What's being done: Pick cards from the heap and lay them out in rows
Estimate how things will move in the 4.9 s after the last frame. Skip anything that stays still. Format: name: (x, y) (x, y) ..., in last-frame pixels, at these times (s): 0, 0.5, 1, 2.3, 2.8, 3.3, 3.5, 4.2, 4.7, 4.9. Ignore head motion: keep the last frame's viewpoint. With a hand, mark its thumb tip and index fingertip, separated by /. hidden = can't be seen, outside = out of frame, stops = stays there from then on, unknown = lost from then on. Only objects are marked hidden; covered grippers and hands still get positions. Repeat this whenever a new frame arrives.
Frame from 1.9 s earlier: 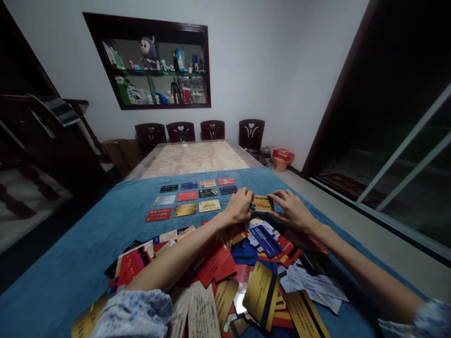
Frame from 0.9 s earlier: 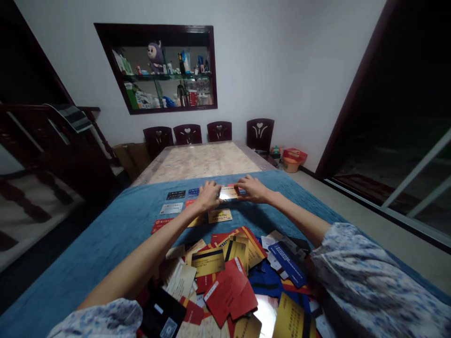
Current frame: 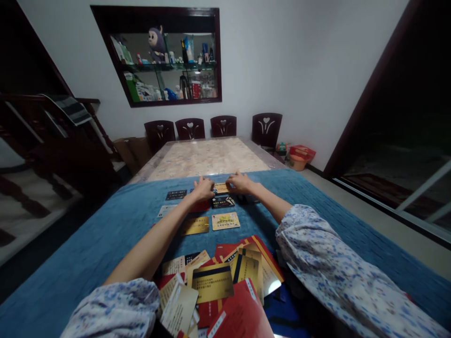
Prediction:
red card: (399, 301) (399, 301) (399, 301) (399, 301) (399, 301) (399, 301) (399, 301) (393, 293) (390, 294) (388, 291)

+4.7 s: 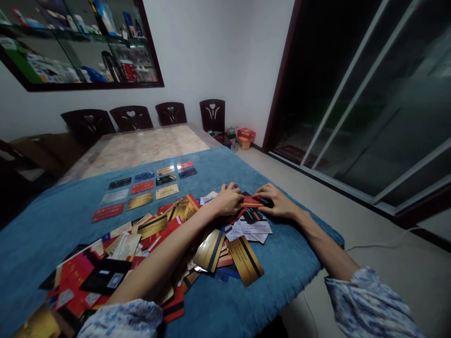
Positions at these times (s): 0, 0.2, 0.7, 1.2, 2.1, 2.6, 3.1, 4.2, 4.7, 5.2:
red card: (252, 202) (251, 201) (248, 197) (241, 188) (236, 187) (236, 189) (234, 187) (186, 196) (142, 205) (118, 213)
left hand: (244, 205)/(241, 205) (243, 205)/(240, 206) (239, 197)/(241, 201) (230, 188)/(233, 192) (222, 192)/(231, 180) (227, 197)/(232, 184) (225, 195)/(229, 182) (175, 205)/(181, 192) (130, 218)/(138, 201) (106, 225)/(115, 209)
right hand: (256, 208)/(251, 199) (256, 208)/(252, 200) (256, 196)/(252, 199) (249, 185)/(247, 188) (244, 188)/(238, 182) (241, 192)/(236, 182) (238, 193)/(235, 179) (196, 200)/(193, 189) (156, 212)/(152, 198) (130, 219)/(132, 210)

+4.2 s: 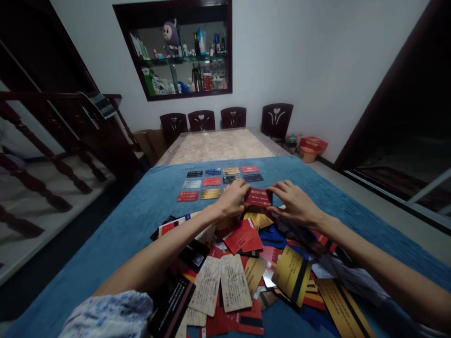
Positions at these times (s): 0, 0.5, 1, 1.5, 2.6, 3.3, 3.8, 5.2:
red card: (259, 198) (216, 195) (196, 196) (188, 196) (188, 197) (186, 195) stops
left hand: (246, 205)/(253, 193) (205, 203)/(212, 190) (186, 203)/(193, 191) (180, 203)/(186, 192) (180, 203)/(185, 194) (180, 200)/(184, 193) (182, 199)/(184, 193) (276, 221)/(290, 215)
right hand: (268, 206)/(265, 192) (226, 204)/(224, 191) (204, 204)/(205, 196) (196, 203)/(197, 195) (195, 203)/(197, 196) (196, 199)/(196, 194) (205, 192)/(204, 188) (300, 229)/(299, 222)

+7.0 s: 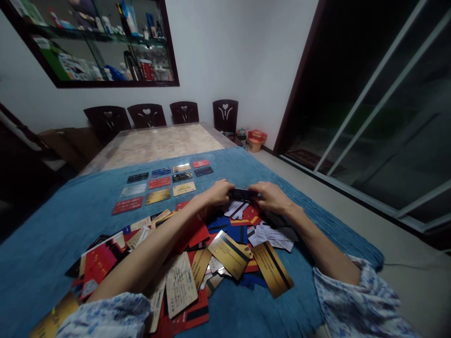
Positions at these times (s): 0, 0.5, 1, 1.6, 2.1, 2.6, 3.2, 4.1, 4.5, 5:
dark blue card: (242, 193) (244, 189) (245, 185) (239, 188) (238, 187) (237, 185) (229, 185) (186, 179) (168, 177) (160, 174)
left hand: (227, 196)/(231, 198) (230, 193)/(233, 195) (233, 192)/(237, 195) (233, 187)/(241, 185) (227, 188)/(234, 183) (226, 190)/(232, 181) (218, 193)/(225, 180) (178, 190)/(183, 177) (165, 186)/(166, 175) (155, 181)/(158, 174)
right hand: (256, 197)/(247, 196) (253, 195)/(252, 194) (251, 187)/(250, 186) (244, 187)/(242, 187) (250, 189)/(242, 183) (248, 190)/(240, 181) (240, 192)/(236, 178) (202, 185)/(194, 173) (184, 181)/(178, 173) (173, 176)/(170, 171)

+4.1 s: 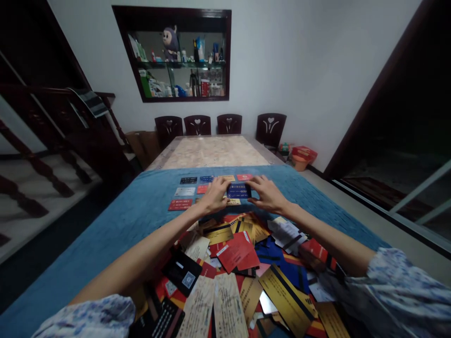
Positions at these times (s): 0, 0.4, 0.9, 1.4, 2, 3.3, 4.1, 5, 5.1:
dark blue card: (238, 191) (219, 184) (210, 179) stops
left hand: (226, 198)/(232, 186) (213, 191)/(215, 181) (203, 184)/(206, 177) (201, 184)/(205, 180) (201, 184)/(204, 182) (203, 182)/(205, 179) (232, 206)/(236, 201) (298, 254)/(285, 242) (298, 254)/(284, 241)
right hand: (250, 198)/(243, 185) (231, 190)/(226, 181) (219, 183)/(217, 177) (216, 182)/(213, 177) (216, 183)/(213, 179) (226, 182)/(222, 180) (267, 210)/(262, 210) (296, 237)/(287, 234) (298, 239)/(286, 234)

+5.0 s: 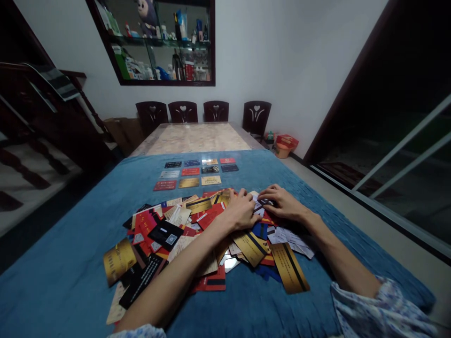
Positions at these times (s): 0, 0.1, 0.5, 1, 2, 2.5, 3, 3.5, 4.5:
pale lavender card: (259, 206) (259, 206) (259, 205) (260, 202) (259, 196) (260, 194) (262, 190) (257, 191) (231, 192)
left hand: (262, 216)/(254, 210) (262, 216)/(254, 209) (260, 214)/(252, 212) (256, 201)/(251, 210) (243, 199)/(253, 193) (243, 198)/(253, 190) (243, 199)/(252, 183) (241, 196)/(250, 183) (216, 200)/(222, 189)
right hand: (264, 205)/(257, 204) (265, 207)/(256, 204) (268, 209)/(257, 203) (271, 202)/(262, 201) (269, 199)/(261, 191) (268, 201)/(262, 188) (267, 198)/(265, 185) (266, 198)/(263, 182) (238, 200)/(234, 187)

